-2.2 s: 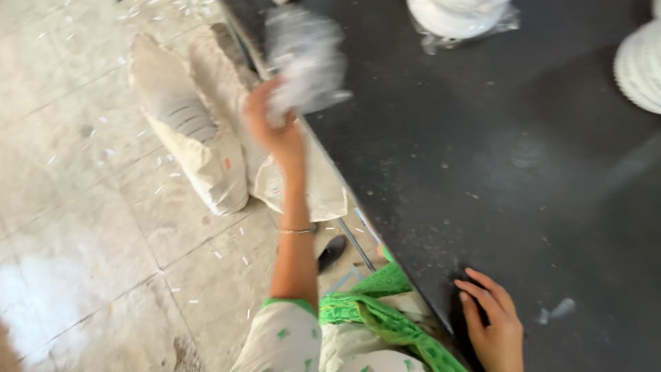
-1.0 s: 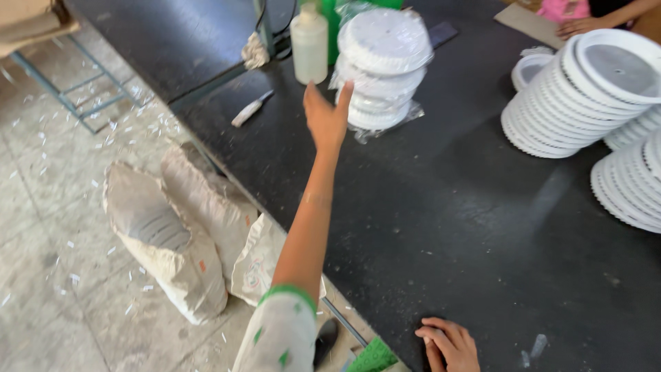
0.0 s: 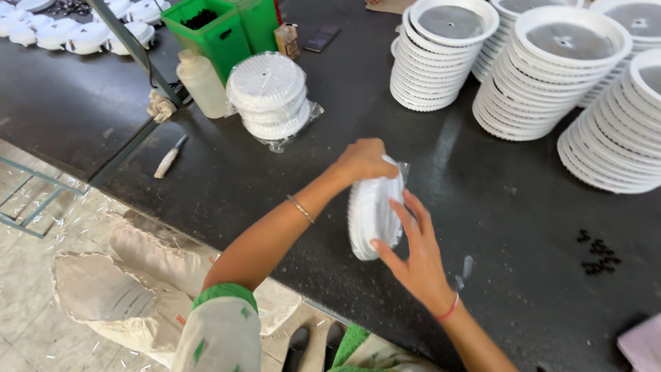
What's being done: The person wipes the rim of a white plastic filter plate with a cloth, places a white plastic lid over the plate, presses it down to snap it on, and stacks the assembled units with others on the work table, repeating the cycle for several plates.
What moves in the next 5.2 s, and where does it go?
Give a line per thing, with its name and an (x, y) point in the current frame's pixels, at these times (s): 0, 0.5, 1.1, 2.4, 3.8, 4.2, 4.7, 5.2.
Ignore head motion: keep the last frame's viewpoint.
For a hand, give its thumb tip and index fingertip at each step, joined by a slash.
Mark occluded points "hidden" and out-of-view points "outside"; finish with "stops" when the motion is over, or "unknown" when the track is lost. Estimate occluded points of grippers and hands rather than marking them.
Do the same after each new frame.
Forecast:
clear plastic bag: (376, 210) (407, 203) (405, 197) (435, 232) (403, 245) (389, 225) (403, 219) (403, 223)
white round plastic plate: (365, 212) (402, 199) (396, 196) (446, 232) (501, 255) (492, 259) stops
white round plastic plate: (389, 210) (425, 205) (427, 202) hidden hidden hidden hidden hidden
left hand: (399, 173)/(381, 153) (409, 200)/(418, 177) (376, 178)/(375, 175) (469, 208)/(466, 206) (399, 226)/(390, 189) (386, 205)/(387, 196) (411, 191)/(396, 199) (401, 193)/(402, 184)
right hand: (376, 243)/(392, 205) (421, 207)/(428, 183) (444, 202)/(445, 198) (469, 248)/(486, 213) (530, 293)/(525, 292) (517, 305)/(515, 304) (574, 272)/(579, 268) (576, 280)/(586, 275)

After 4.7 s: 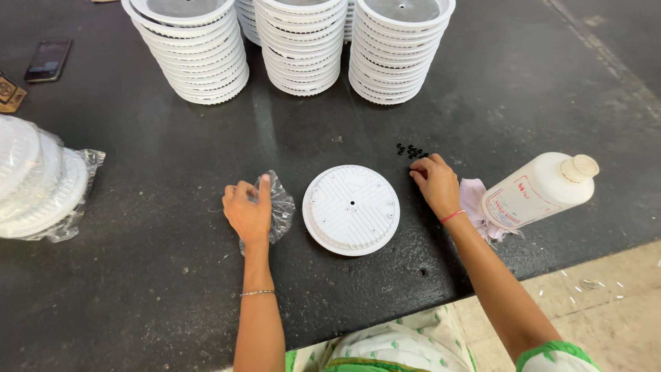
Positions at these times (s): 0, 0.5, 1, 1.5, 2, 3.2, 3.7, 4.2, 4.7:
clear plastic bag: (275, 210) (276, 214) (282, 225) (287, 225) (288, 227) (292, 237) (278, 238) (267, 229) (265, 223)
white round plastic plate: (351, 209) (351, 209) (351, 209) (351, 209) (351, 209) (351, 209) (411, 222) (307, 148) (280, 149)
white round plastic plate: hidden hidden hidden hidden hidden hidden (329, 220) (329, 220) (341, 213)
small black grommet: hidden (419, 173) (367, 198) (370, 197) (369, 199) (367, 201) (419, 214) (320, 146) (290, 148)
left hand: (265, 181)/(257, 196) (257, 188)/(252, 180) (287, 174)/(272, 171) (287, 171)/(282, 176) (288, 174)/(282, 177) (295, 201)/(311, 190) (284, 195)/(287, 178) (250, 176)/(279, 171) (265, 178)/(265, 165)
right hand: (412, 171)/(413, 167) (416, 177)/(420, 169) (374, 201)/(368, 191) (374, 201)/(368, 193) (383, 207)/(369, 198) (417, 190)/(411, 169) (465, 218)/(453, 218) (355, 186)/(344, 185) (357, 201)/(349, 190)

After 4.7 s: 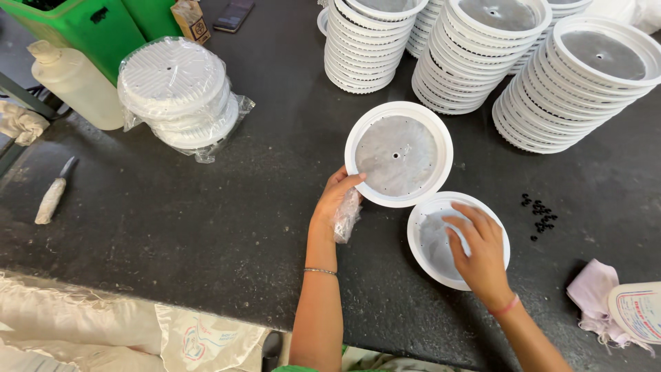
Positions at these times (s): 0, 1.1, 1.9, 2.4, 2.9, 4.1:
clear plastic bag: (347, 215) (334, 218) (354, 239) (355, 237) (364, 242) (354, 206)
white round plastic plate: (399, 154) (380, 146) (421, 235) (422, 234) (432, 230) (417, 57)
white round plastic plate: (452, 240) (441, 224) (369, 134) stops
small black grommet: (396, 156) (379, 147) (417, 236) (419, 233) (427, 230) (415, 62)
left hand: (365, 174)/(367, 162) (345, 176)/(346, 164) (393, 211)/(398, 214) (390, 198)/(393, 210) (400, 204)/(406, 198) (347, 156)/(354, 147)
right hand: (449, 232)/(447, 219) (465, 264)/(468, 259) (517, 201)/(511, 193) (518, 210)/(521, 203) (509, 212)/(515, 206) (459, 95)/(446, 102)

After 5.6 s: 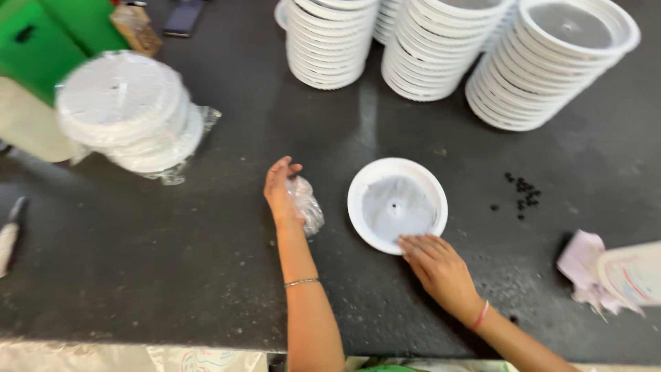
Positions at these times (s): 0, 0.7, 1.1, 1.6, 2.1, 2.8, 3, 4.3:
clear plastic bag: (306, 206) (309, 211) (311, 213) (337, 242) (344, 242) (350, 245) (351, 245) (344, 240)
white round plastic plate: (397, 206) (419, 236) (421, 232) (411, 232) (411, 234) (414, 234) stops
small black grommet: (495, 208) (495, 208) (495, 208) (495, 208) (486, 204) (424, 231) (425, 231) (416, 229)
left hand: (283, 161)/(287, 156) (294, 166)/(297, 161) (302, 164)/(304, 159) (373, 196)/(372, 203) (377, 192)/(377, 199) (386, 192)/(384, 203) (386, 192)/(385, 202) (382, 200)/(382, 189)
right hand: (408, 259)/(400, 241) (423, 295)/(414, 274) (425, 282)/(420, 270) (463, 214)/(462, 207) (479, 201)/(485, 195) (423, 237)/(421, 224) (423, 236)/(422, 224) (452, 208)/(454, 180)

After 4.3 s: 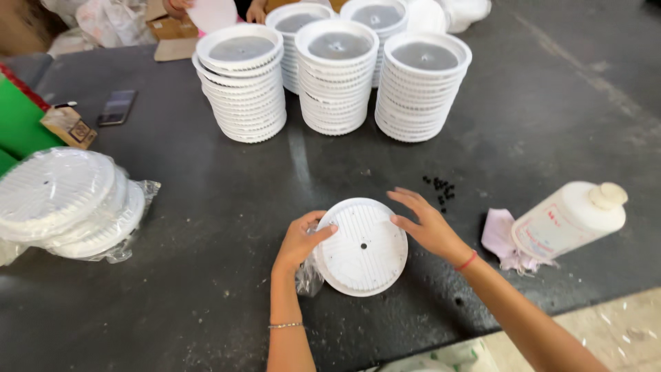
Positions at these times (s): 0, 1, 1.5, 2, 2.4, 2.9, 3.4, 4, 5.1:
clear plastic bag: (309, 276) (286, 242) (280, 217) (182, 280) hidden hidden hidden hidden hidden
white round plastic plate: (362, 247) (335, 18) (326, 39) hidden hidden hidden hidden (339, 40) (339, 40)
clear plastic bag: (56, 194) (56, 194) (56, 194) (56, 194) (56, 194) (56, 194) (67, 189) (270, 244) (290, 223)
white round plastic plate: (53, 189) (53, 189) (53, 189) (53, 189) (53, 189) (53, 189) (64, 186) (272, 242) (286, 224)
small black grommet: (364, 246) (347, 24) hidden hidden hidden hidden hidden hidden hidden
left hand: (335, 229)/(333, 219) (274, 198)/(270, 192) (268, 212)/(239, 187) (201, 320)/(176, 304) outside outside (44, 181)/(1, 221) (257, 253)/(238, 225) (285, 258)/(277, 231)
right hand: (395, 219)/(391, 195) (360, 43)/(352, 36) (351, 51)/(341, 41) (358, 203)/(352, 203) (347, 246)/(335, 244) (330, 275)/(316, 252) (320, 286)/(309, 263) (321, 244)/(318, 208) (331, 204)/(312, 189)

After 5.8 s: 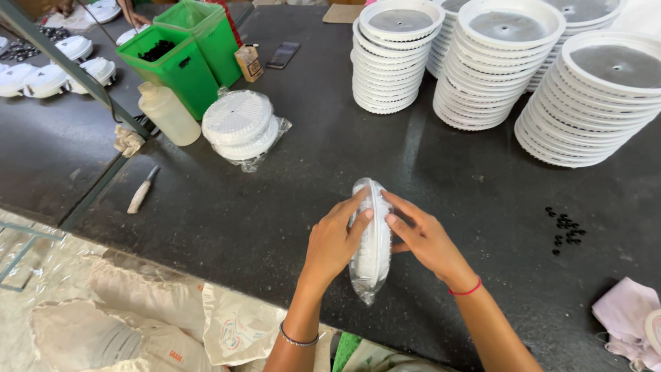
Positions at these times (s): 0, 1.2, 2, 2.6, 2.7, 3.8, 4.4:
clear plastic bag: (370, 240) (380, 252) (425, 263) (431, 270) (432, 271) (384, 208) (393, 231)
white round plastic plate: (362, 236) (373, 252) (424, 261) (422, 266) (422, 267) (467, 261) (467, 261)
white round plastic plate: (381, 237) (393, 254) hidden hidden hidden hidden hidden
left hand: (371, 212)/(364, 189) (374, 218)/(368, 208) (462, 220)/(460, 217) (376, 220)/(372, 220) (376, 218)/(373, 218) (368, 200)/(375, 186) (403, 203)/(389, 208)
right hand: (387, 219)/(382, 195) (398, 229)/(397, 217) (475, 279)/(485, 251) (468, 256)/(465, 259) (471, 261)/(469, 262) (529, 295)/(530, 292) (564, 243)/(573, 242)

